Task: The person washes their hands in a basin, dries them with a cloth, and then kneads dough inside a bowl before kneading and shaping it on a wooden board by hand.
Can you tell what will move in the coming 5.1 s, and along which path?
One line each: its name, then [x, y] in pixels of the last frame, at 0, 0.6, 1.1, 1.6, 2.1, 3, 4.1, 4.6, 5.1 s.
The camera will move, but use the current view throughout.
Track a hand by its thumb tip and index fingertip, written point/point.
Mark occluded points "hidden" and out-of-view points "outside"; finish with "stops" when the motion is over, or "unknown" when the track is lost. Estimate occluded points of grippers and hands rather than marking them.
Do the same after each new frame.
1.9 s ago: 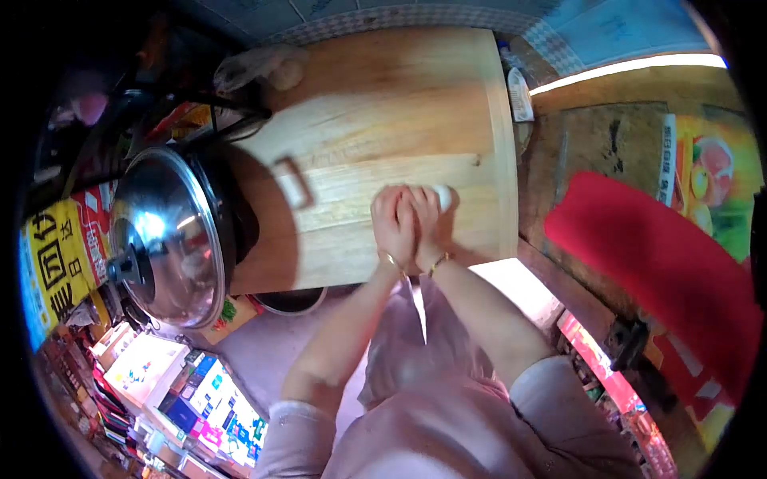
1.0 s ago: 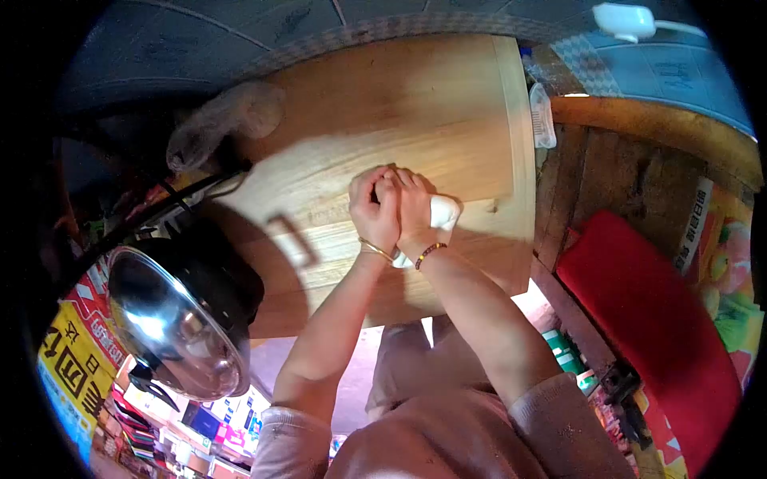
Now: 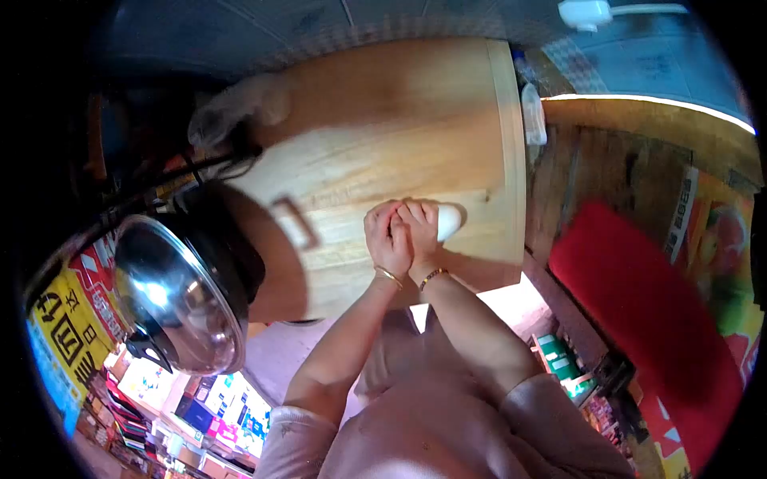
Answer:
white lump of dough: [445, 222] [435, 196] [412, 210] [424, 207] [418, 217] [416, 208] [427, 222] [419, 202] [399, 218]
left hand: [398, 219]/[399, 205] [382, 170]/[385, 160] [360, 226]/[356, 214] [381, 171]/[370, 164] [374, 161]/[369, 155] [367, 183]/[364, 172] [390, 235]/[385, 219] [371, 177]/[369, 164] [359, 167]/[360, 159]
right hand: [389, 222]/[393, 215] [378, 181]/[381, 176] [378, 247]/[365, 233] [369, 186]/[371, 180] [372, 176]/[369, 172] [362, 198]/[365, 192] [386, 236]/[385, 227] [366, 191]/[367, 185] [363, 191]/[360, 180]

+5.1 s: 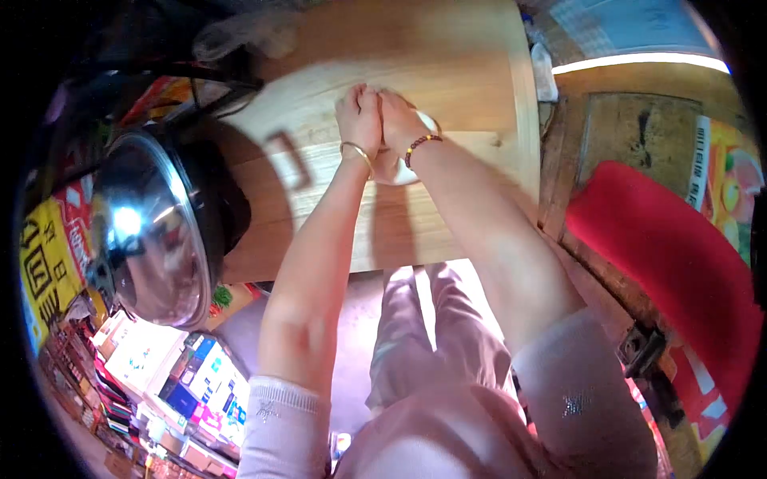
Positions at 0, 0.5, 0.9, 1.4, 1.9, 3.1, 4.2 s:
white lump of dough: [405, 151] [440, 158] [434, 132] [424, 124] [420, 144] [436, 177] [427, 141]
left hand: [365, 88]/[367, 86] [401, 170]/[397, 150] [389, 110]/[386, 97] [369, 88]/[365, 81] [375, 120]/[355, 113] [410, 195]/[406, 179] [368, 121]/[370, 112]
right hand: [368, 119]/[365, 110] [395, 175]/[394, 165] [375, 128]/[379, 126] [368, 104]/[369, 103] [368, 139]/[366, 129] [404, 195]/[404, 185] [386, 146]/[380, 132]

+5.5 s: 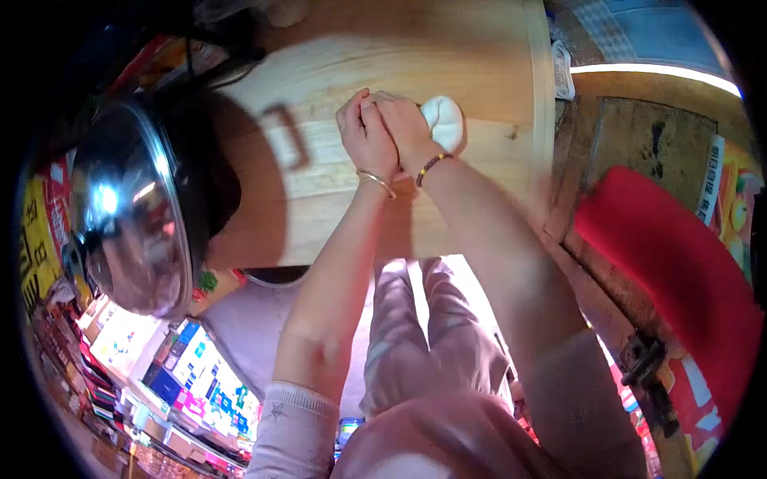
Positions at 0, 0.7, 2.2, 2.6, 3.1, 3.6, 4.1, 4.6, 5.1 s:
white lump of dough: [437, 126] [440, 135] [453, 128] [448, 130] [462, 167] [453, 133] [426, 126] [445, 145] [429, 155]
left hand: [368, 107]/[366, 99] [394, 82]/[386, 78] [403, 87]/[403, 76] [400, 80]/[395, 73] [413, 165]/[412, 145] [392, 96]/[397, 88] [355, 120]/[353, 114] [405, 93]/[397, 86] [398, 71]/[397, 65]
right hand: [370, 123]/[369, 116] [381, 112]/[383, 106] [390, 112]/[393, 106] [405, 105]/[402, 95] [401, 173]/[406, 160] [386, 122]/[390, 117] [365, 143]/[362, 128] [394, 117]/[396, 104] [386, 98]/[387, 91]

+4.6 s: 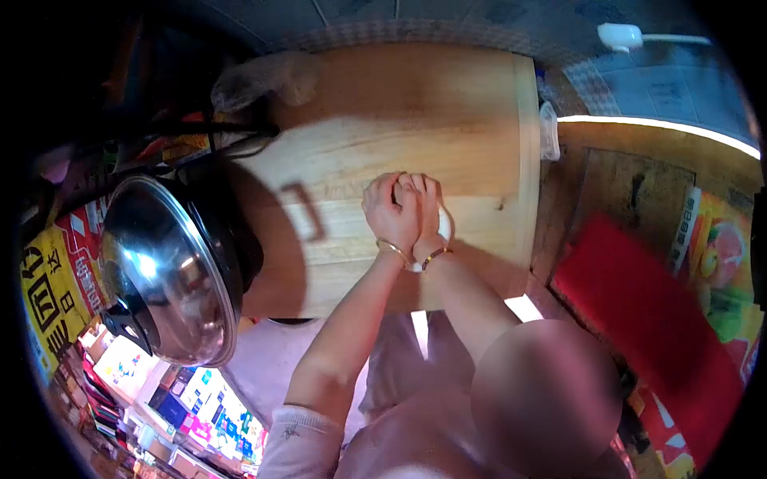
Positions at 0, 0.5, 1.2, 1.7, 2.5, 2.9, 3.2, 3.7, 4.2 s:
white lump of dough: [440, 228] [427, 237] [447, 232] [445, 218] [456, 256] [456, 215] [454, 208] [420, 233] [429, 214]
left hand: [406, 186]/[399, 178] [400, 167]/[399, 158] [412, 237]/[411, 221] [401, 184]/[401, 171] [424, 265]/[419, 247] [417, 195]/[415, 179] [417, 176]/[412, 159] [388, 172]/[397, 170] [410, 200]/[412, 200]
right hand: [397, 199]/[398, 187] [390, 184]/[390, 177] [404, 242]/[405, 235] [393, 193]/[395, 184] [409, 264]/[409, 254] [402, 202]/[407, 198] [399, 184]/[403, 180] [410, 186]/[410, 185] [434, 203]/[432, 204]

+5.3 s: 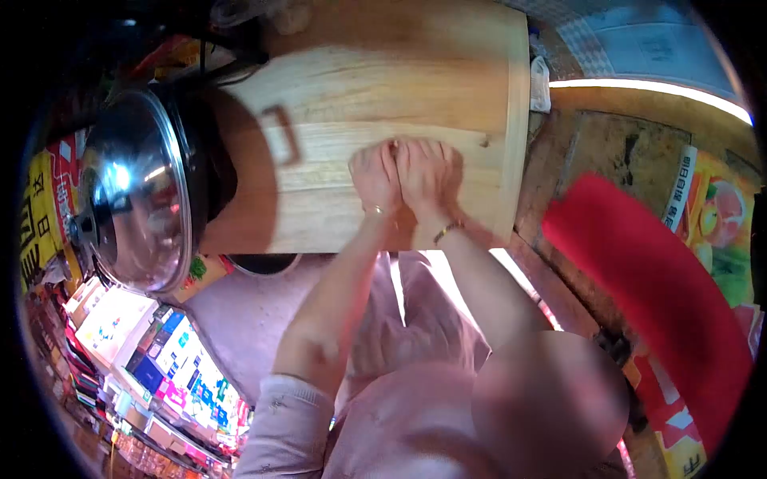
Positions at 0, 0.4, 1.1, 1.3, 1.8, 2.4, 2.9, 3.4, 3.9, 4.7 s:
white lump of dough: [398, 159] [403, 131] [412, 130] [414, 140] [441, 196] [439, 149] [422, 157] [405, 155] [409, 146] [401, 188]
left hand: [389, 145]/[391, 145] [393, 115]/[395, 118] [387, 69]/[386, 79] [404, 122]/[384, 119] [397, 189]/[397, 176] [392, 117]/[396, 111] [381, 98]/[385, 96] [391, 141]/[392, 143] [393, 90]/[393, 95] [393, 170]/[396, 168]
right hand: [400, 145]/[401, 141] [409, 121]/[413, 125] [403, 64]/[400, 75] [451, 79]/[443, 85] [400, 196]/[402, 187] [385, 133]/[391, 128] [382, 115]/[382, 110] [412, 150]/[411, 151] [402, 95]/[407, 101] [408, 178]/[406, 171]

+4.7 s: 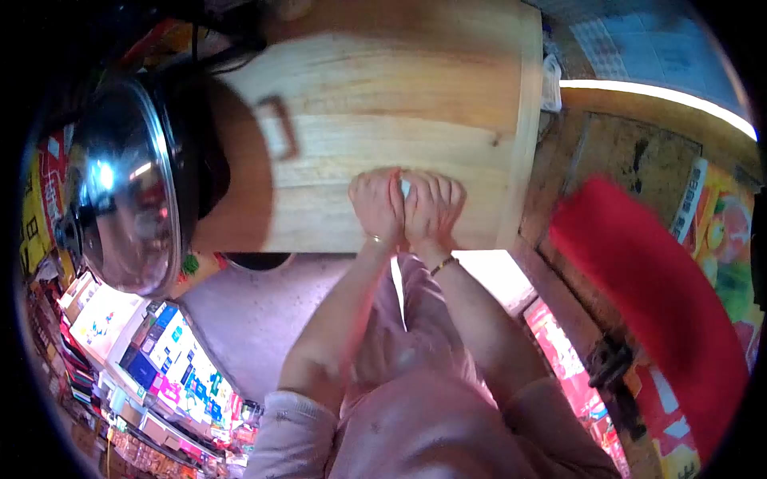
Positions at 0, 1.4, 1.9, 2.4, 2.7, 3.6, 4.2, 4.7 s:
white lump of dough: [405, 189] [400, 121] [414, 167] [413, 195] [411, 161] [418, 160] [443, 161] [427, 144]
left hand: [397, 170]/[400, 168] [384, 119]/[381, 111] [397, 77]/[399, 82] [403, 127]/[399, 141] [397, 146]/[399, 145] [407, 78]/[405, 96] [419, 137]/[414, 143] [414, 81]/[409, 103]
right hand: [413, 179]/[411, 171] [395, 119]/[405, 108] [404, 98]/[404, 92] [419, 148]/[424, 147] [418, 159]/[419, 156] [419, 86]/[421, 98] [446, 187]/[456, 147] [432, 142]/[443, 119]

